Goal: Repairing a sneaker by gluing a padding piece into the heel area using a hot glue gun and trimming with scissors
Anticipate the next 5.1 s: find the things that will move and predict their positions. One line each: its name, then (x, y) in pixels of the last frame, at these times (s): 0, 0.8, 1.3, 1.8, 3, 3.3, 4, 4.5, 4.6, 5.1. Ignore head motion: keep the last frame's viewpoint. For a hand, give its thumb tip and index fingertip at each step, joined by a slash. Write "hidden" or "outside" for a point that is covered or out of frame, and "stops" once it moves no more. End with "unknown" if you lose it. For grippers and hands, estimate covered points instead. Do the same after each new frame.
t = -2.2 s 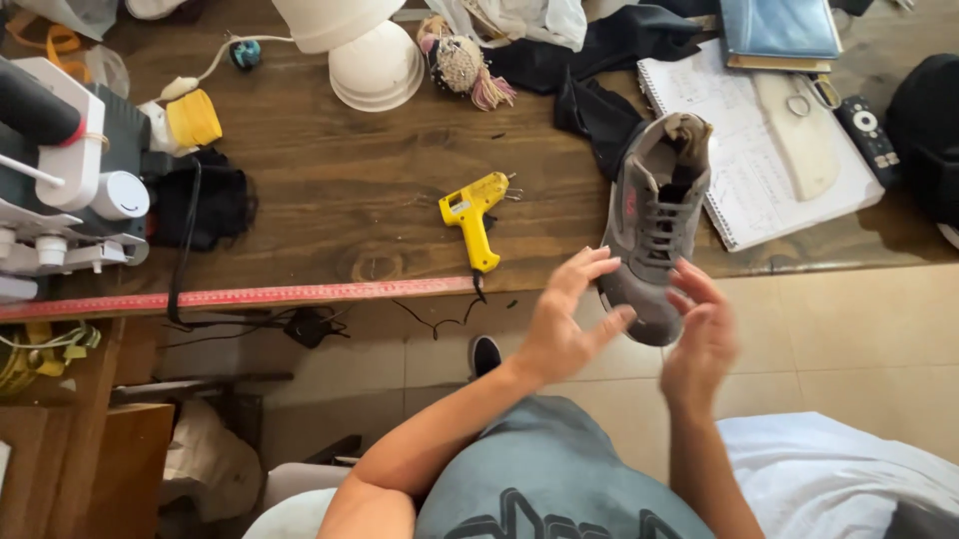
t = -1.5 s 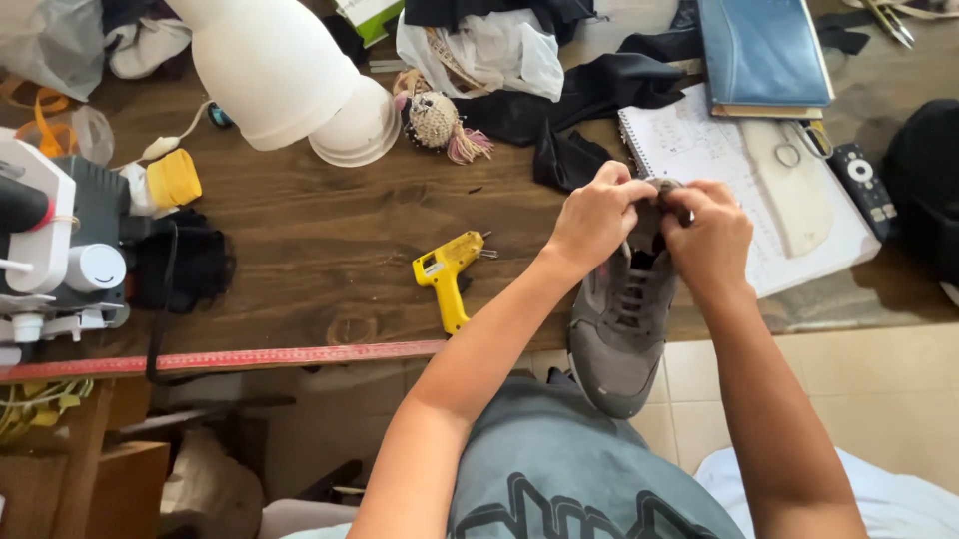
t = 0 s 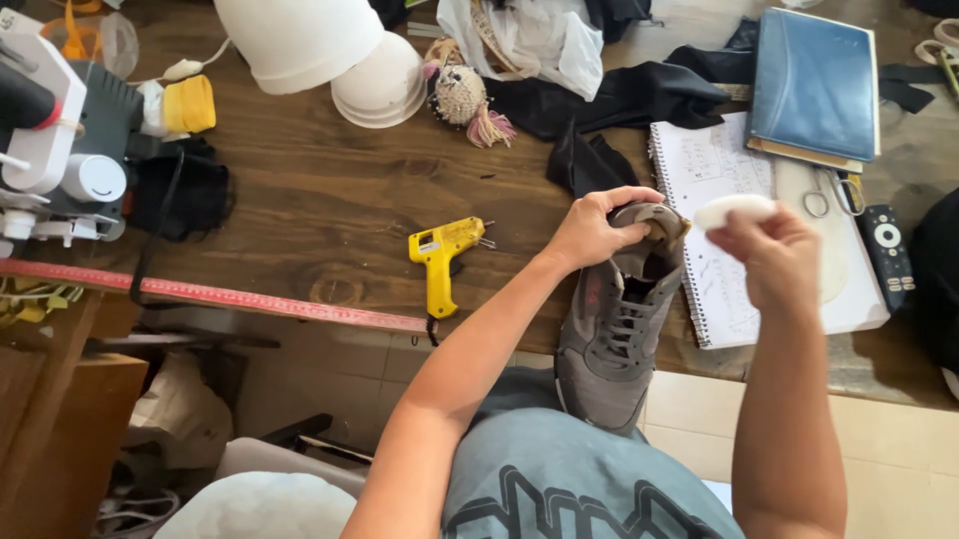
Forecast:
small white oval padding piece: (733, 211) (670, 215) (664, 212) (660, 206) stops
left hand: (642, 230)/(661, 202) (642, 212)/(642, 210) (645, 218)/(636, 211) (651, 209)/(649, 195) (646, 213)/(645, 199) (647, 214)/(664, 188) (650, 212)/(663, 200) (646, 217)/(653, 195) (646, 215)/(653, 199) (655, 213)/(667, 193)
right hand: (726, 214)/(734, 212) (683, 227)/(692, 209) (692, 222)/(690, 211) (672, 214)/(687, 217) (667, 219)/(683, 205) (662, 216)/(675, 199) (663, 214)/(674, 198) stops

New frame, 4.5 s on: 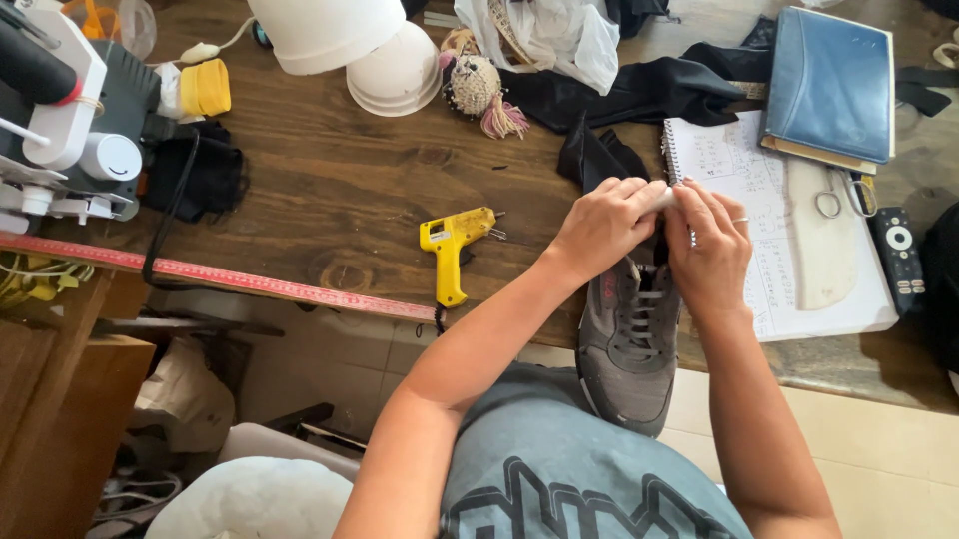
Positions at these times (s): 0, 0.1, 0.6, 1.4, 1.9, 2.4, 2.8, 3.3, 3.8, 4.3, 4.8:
small white oval padding piece: (664, 196) (663, 199) (664, 197) (671, 203) (680, 203) (666, 212) (701, 215) (694, 215) (735, 239) (740, 239) (751, 246)
metal scissors: (839, 189) (839, 189) (839, 189) (839, 189) (839, 189) (839, 189) (836, 189) (849, 202) (759, 314) (730, 317) (748, 325)
left hand: (655, 210)/(662, 188) (655, 209)/(663, 193) (664, 206)/(677, 186) (664, 211)/(672, 188) (675, 224)/(680, 172) (674, 223)/(664, 211) (696, 219)/(697, 223) (694, 216)/(694, 213) (737, 235)/(729, 229) (746, 236)/(732, 241) (760, 245)/(740, 250)
right hand: (666, 203)/(676, 188) (667, 206)/(674, 190) (669, 201)/(677, 191) (670, 217)/(689, 196) (699, 217)/(728, 181) (728, 219)/(731, 211) (845, 201)/(848, 188) (843, 238)/(854, 253) (746, 379)/(700, 334) (706, 370)/(667, 338) (732, 373)/(690, 340)

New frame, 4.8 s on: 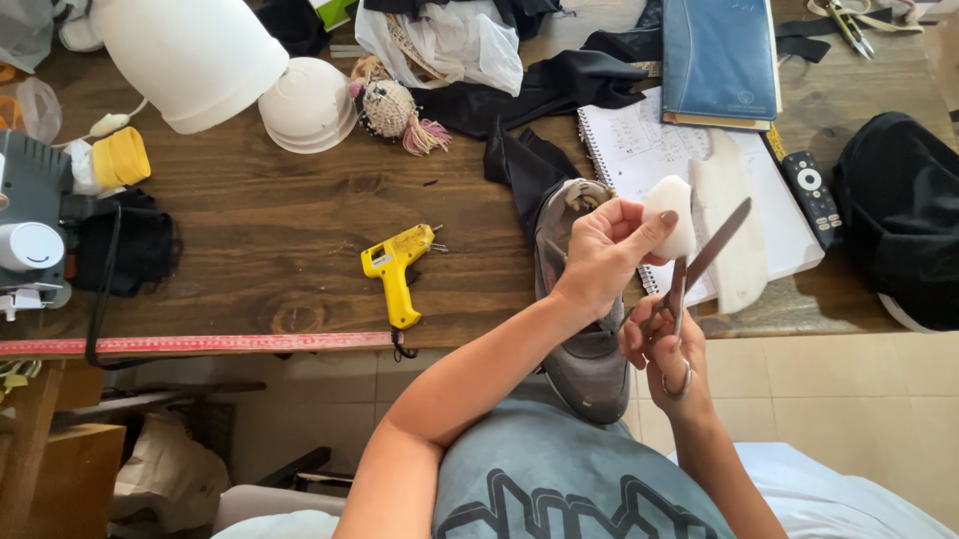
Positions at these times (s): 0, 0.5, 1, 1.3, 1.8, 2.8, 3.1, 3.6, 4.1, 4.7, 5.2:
small white oval padding piece: (670, 214) (690, 222) (691, 223) (692, 219) (705, 227) (707, 212) (699, 199) (700, 202) (696, 208) (687, 208) (681, 217)
metal scissors: (679, 289) (697, 286) (709, 288) (716, 284) (728, 278) (744, 263) (748, 269) (742, 271) (724, 259) (738, 275) (725, 269)
left hand: (675, 211)/(663, 219) (694, 221)/(681, 229) (696, 221)/(682, 229) (694, 218)/(680, 223) (712, 230)/(703, 226) (714, 211)/(711, 212) (710, 204)/(703, 198) (709, 205)/(698, 198) (706, 211)/(698, 209) (696, 215)/(688, 215) (693, 225)/(684, 226)
right hand: (675, 337)/(637, 313) (696, 336)/(650, 316) (709, 350)/(668, 331) (703, 352)/(686, 340) (717, 340)/(698, 324) (730, 318)/(720, 315) (733, 327)/(729, 323) (744, 322)/(705, 303) (719, 298)/(688, 290) (749, 326)/(712, 309) (723, 317)/(707, 315)

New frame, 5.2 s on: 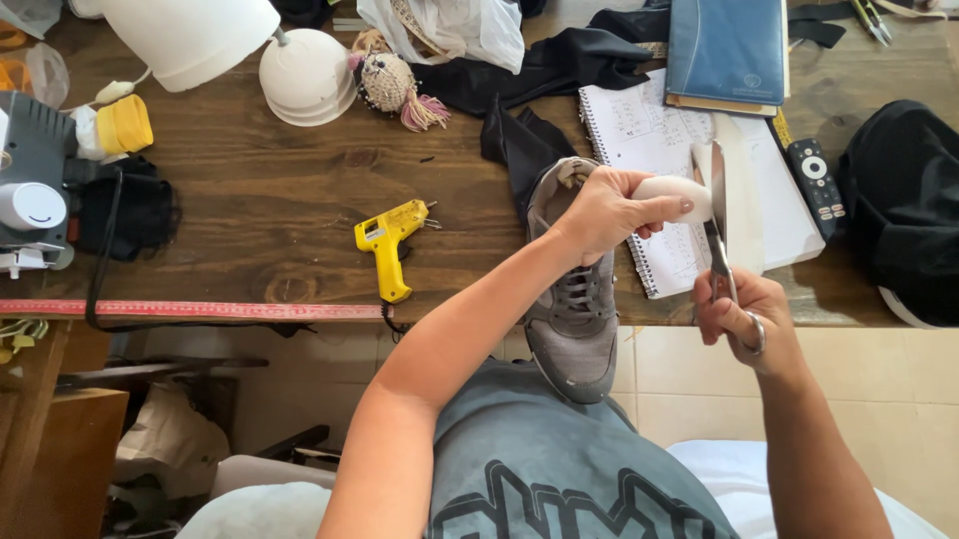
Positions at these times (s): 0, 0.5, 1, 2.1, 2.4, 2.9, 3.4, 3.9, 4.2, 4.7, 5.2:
small white oval padding piece: (676, 198) (675, 207) (678, 208) (687, 214) (688, 222) (697, 227) (698, 234) (695, 240) (687, 243) (683, 235) (682, 237)
metal scissors: (718, 252) (740, 261) (736, 246) (756, 254) (760, 264) (752, 266) (739, 257) (748, 267) (750, 272) (775, 258) (817, 209)
left hand: (687, 205)/(679, 208) (688, 220)/(682, 215) (692, 225)/(691, 223) (715, 236)/(721, 236) (712, 247)/(688, 251) (719, 248)/(702, 257) (715, 256)/(720, 259) (704, 266)/(686, 266) (683, 266)/(686, 276) (691, 258)/(711, 245) (676, 238)/(676, 239)
right hand: (713, 301)/(699, 300) (728, 321)/(742, 320) (694, 309)/(754, 259) (728, 295)/(790, 276) (734, 298)/(798, 287) (721, 335)/(768, 289) (702, 304)/(773, 270) (725, 301)/(785, 280) (730, 299)/(789, 283) (744, 300)/(755, 294) (714, 235)/(751, 233)

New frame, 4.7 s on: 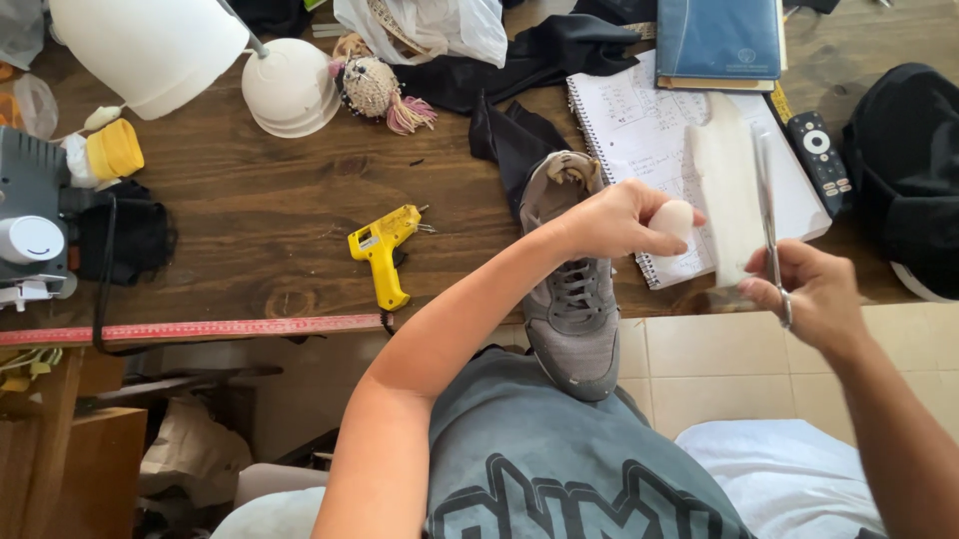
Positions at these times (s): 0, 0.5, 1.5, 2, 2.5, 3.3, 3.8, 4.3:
small white oval padding piece: (671, 223) (671, 225) (658, 206) (651, 206) (645, 213) (630, 214) (650, 239) (642, 246)
metal scissors: (770, 240) (807, 188) (702, 258) (710, 251) (709, 250) (725, 238) (689, 239) (700, 249)
left hand: (680, 247)/(701, 232) (664, 227)/(665, 228) (661, 218)/(674, 209) (662, 216)/(671, 204) (649, 218)/(661, 213) (632, 219)/(642, 207) (651, 234)/(661, 227) (635, 245)/(645, 252)
right hand: (741, 284)/(752, 277) (703, 222)/(741, 217) (652, 296)/(717, 273) (668, 281)/(730, 265) (683, 285)/(742, 269) (693, 292)/(726, 269) (664, 282)/(721, 253) (679, 282)/(737, 262)

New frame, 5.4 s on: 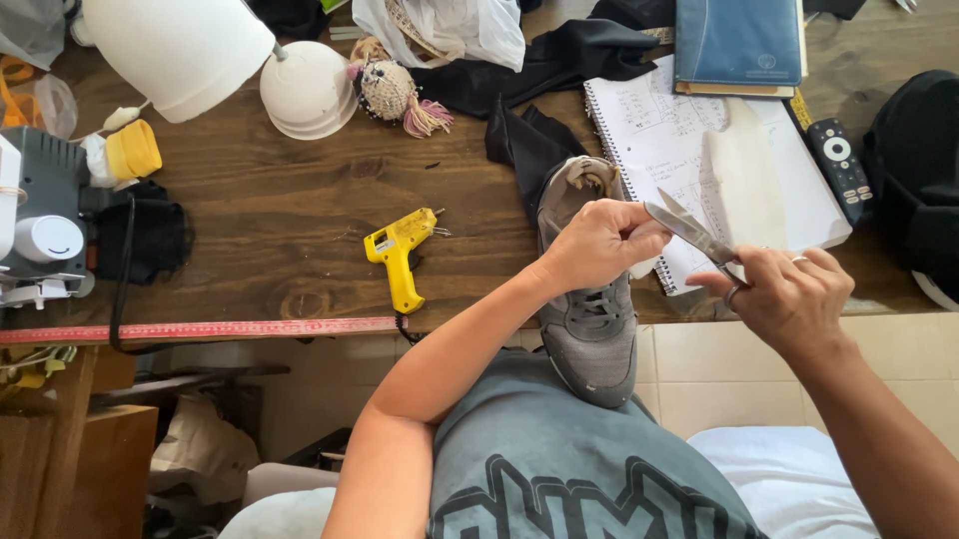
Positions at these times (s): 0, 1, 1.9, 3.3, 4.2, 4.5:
gray sneaker: (587, 290) (587, 290) (587, 290) (513, 233) (487, 208) (470, 201)
small white oval padding piece: (646, 255) (645, 220) (628, 225) (303, 258) stops
metal scissors: (715, 250) (691, 253) (739, 213) hidden (604, 171) (604, 171)
left hand: (666, 234)/(646, 254) (662, 226)/(663, 204) (640, 238)/(637, 234) (204, 141)/(183, 128) (128, 107)/(141, 110) (173, 125)/(141, 107)
right hand: (687, 283)/(742, 265) (655, 280)/(696, 272) (705, 257)/(750, 258) (518, 241)/(562, 195) (458, 304)/(518, 237) (451, 284)/(507, 230)

